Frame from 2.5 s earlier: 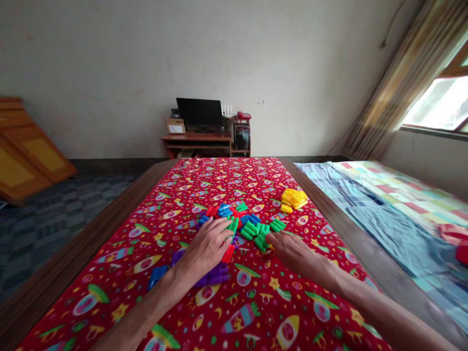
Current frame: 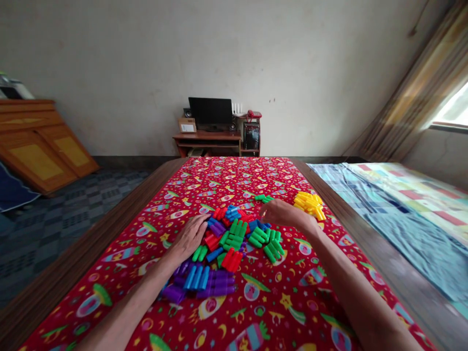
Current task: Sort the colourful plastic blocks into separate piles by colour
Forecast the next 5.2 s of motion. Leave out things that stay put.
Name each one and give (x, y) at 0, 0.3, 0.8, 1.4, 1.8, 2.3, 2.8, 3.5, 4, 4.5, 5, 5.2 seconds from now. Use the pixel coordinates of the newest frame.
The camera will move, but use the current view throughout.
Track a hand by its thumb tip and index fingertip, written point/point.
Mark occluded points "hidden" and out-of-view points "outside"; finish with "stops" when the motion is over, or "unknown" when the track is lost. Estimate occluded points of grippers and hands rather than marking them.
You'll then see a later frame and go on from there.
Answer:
green plastic block: (258, 237) (254, 237) (263, 204) (263, 204) (263, 204) (263, 204) hidden hidden hidden hidden hidden hidden
green plastic block: (238, 229) (238, 229) (238, 229) (238, 218) (274, 201) (283, 208) (282, 207) (280, 207) (276, 206) (271, 204) hidden hidden
green plastic block: (234, 242) (234, 242) (234, 242) (234, 242) (234, 242) (234, 242) (258, 200) (260, 203) (260, 203) (260, 203) hidden hidden
green plastic block: (224, 238) (224, 238) (224, 238) (224, 238) (224, 238) (224, 238) (224, 238) (224, 238) (224, 238) (225, 236) (271, 198) (269, 203)
right hand: (263, 220)/(260, 218) (259, 241)/(257, 232) (277, 201)/(277, 207) (242, 223)/(236, 213) (273, 201)/(272, 197) (251, 232)/(252, 232) (259, 209)/(257, 201) (282, 210)/(278, 206) (268, 207)/(268, 209) (230, 235)/(224, 235) (277, 197)/(275, 198) (276, 197)/(277, 204)

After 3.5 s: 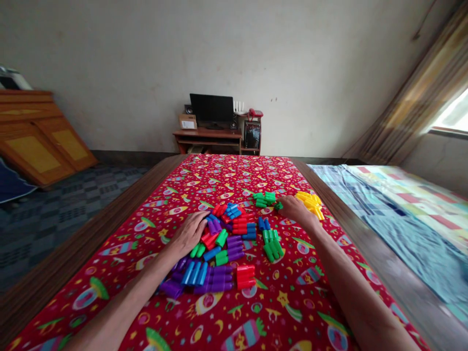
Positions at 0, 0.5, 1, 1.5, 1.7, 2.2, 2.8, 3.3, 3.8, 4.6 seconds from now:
green plastic block: (222, 237) (222, 237) (223, 233) (270, 197) (268, 202) hidden hidden hidden hidden hidden
green plastic block: (271, 237) (271, 237) (271, 237) (271, 237) (271, 237) (269, 233) (273, 205) (274, 203) hidden hidden
green plastic block: (273, 251) (273, 251) (273, 251) (273, 251) (273, 251) (273, 251) (273, 251) (272, 214) (257, 200) hidden
green plastic block: (197, 251) (197, 251) (197, 251) (197, 251) (197, 251) (197, 251) (197, 251) (197, 251) (197, 251) (234, 212)
left hand: (204, 220)/(210, 213) (205, 220)/(210, 213) (205, 221)/(210, 213) (205, 221)/(210, 213) (205, 220)/(210, 213) (205, 220)/(211, 213) (205, 220)/(212, 212) (206, 221)/(212, 213) (206, 221)/(212, 214) (187, 212)/(190, 211)
right hand: (281, 209)/(277, 205) (267, 205)/(266, 208) (228, 233)/(222, 233) (276, 197)/(274, 197) (276, 196)/(276, 203) (271, 233)/(265, 227) (274, 204)/(269, 204) (269, 227)/(264, 217) (256, 200)/(251, 196) (236, 217)/(228, 212)

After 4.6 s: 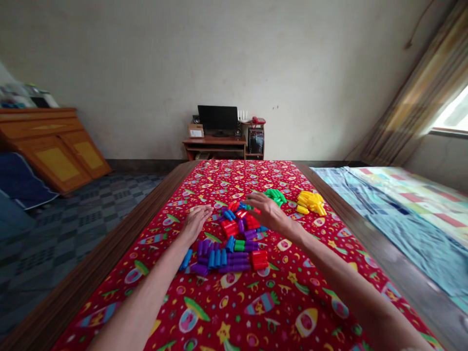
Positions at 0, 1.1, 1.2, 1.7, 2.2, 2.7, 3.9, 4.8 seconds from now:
small green plastic block: (239, 246) (236, 244) (236, 244) (247, 214) (279, 204) (273, 207) (273, 207) hidden
blue plastic block: (271, 218) (271, 218) (271, 218) (271, 218) (271, 218) (271, 218) hidden (280, 233)
left hand: (207, 209)/(208, 208) (210, 210)/(212, 210) (210, 210)/(213, 210) (239, 218)/(239, 217) (246, 229)/(242, 230) (240, 230)/(240, 226) (238, 213)/(241, 214) (237, 245)/(242, 231)
right hand: (250, 210)/(242, 207) (237, 250)/(229, 248) (240, 245)/(230, 242) (249, 214)/(247, 213) (279, 191)/(277, 192) (286, 194)/(280, 192) (242, 219)/(237, 218) (275, 240)/(270, 226)

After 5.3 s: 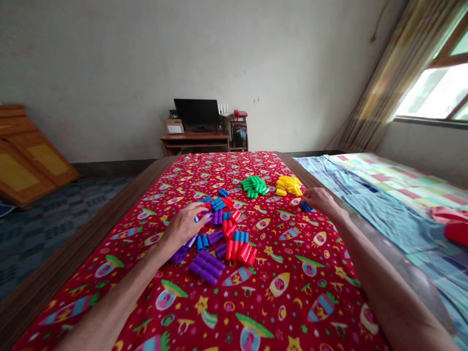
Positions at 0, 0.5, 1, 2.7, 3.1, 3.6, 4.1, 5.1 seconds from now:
blue plastic block: (241, 237) (242, 235) (286, 199) (298, 210) (298, 210) (298, 210) (298, 210) hidden
blue plastic block: (223, 193) (223, 193) (223, 193) (220, 194) (237, 192) (268, 200) (305, 210) hidden
left hand: (210, 214)/(209, 212) (212, 218)/(216, 217) (215, 215)/(218, 216) (193, 209)/(198, 212) (189, 210)/(197, 212) (186, 222)/(185, 224) (193, 219)/(188, 225) (203, 239)/(199, 236)
right hand: (306, 198)/(303, 199) (240, 244)/(229, 238) (282, 199)/(278, 196) (218, 198)/(212, 195) (243, 194)/(235, 189) (298, 200)/(297, 206) (224, 217)/(220, 214) unknown

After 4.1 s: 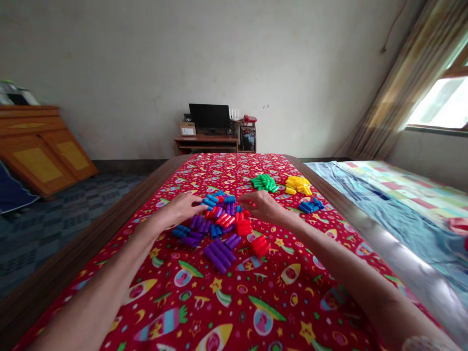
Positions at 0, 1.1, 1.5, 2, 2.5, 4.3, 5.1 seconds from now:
blue plastic block: (216, 231) (216, 224) (240, 205) (306, 204) hidden hidden hidden
blue plastic block: (219, 194) (219, 194) (219, 194) hidden hidden (221, 190) (303, 202)
left hand: (208, 208)/(203, 214) (217, 228)/(213, 225) (241, 213)/(239, 203) (223, 207)/(228, 202) (228, 202)/(232, 199) (223, 194)/(217, 191) (240, 210)/(245, 205)

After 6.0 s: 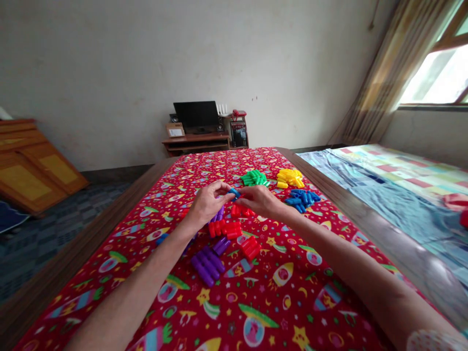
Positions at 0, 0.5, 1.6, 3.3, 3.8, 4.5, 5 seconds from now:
red plastic block: (250, 248) (250, 248) (250, 248) hidden (226, 227) stops
blue plastic block: (162, 239) hidden (181, 241) hidden hidden hidden hidden
purple plastic block: (208, 265) (208, 265) (208, 265) hidden (199, 260) (194, 260) (194, 260)
left hand: (238, 195)/(232, 193) (236, 196)/(229, 190) (173, 251)/(179, 247) (236, 231)/(244, 222) (224, 217)/(229, 217) (215, 212)/(219, 214) (215, 213)/(220, 215)

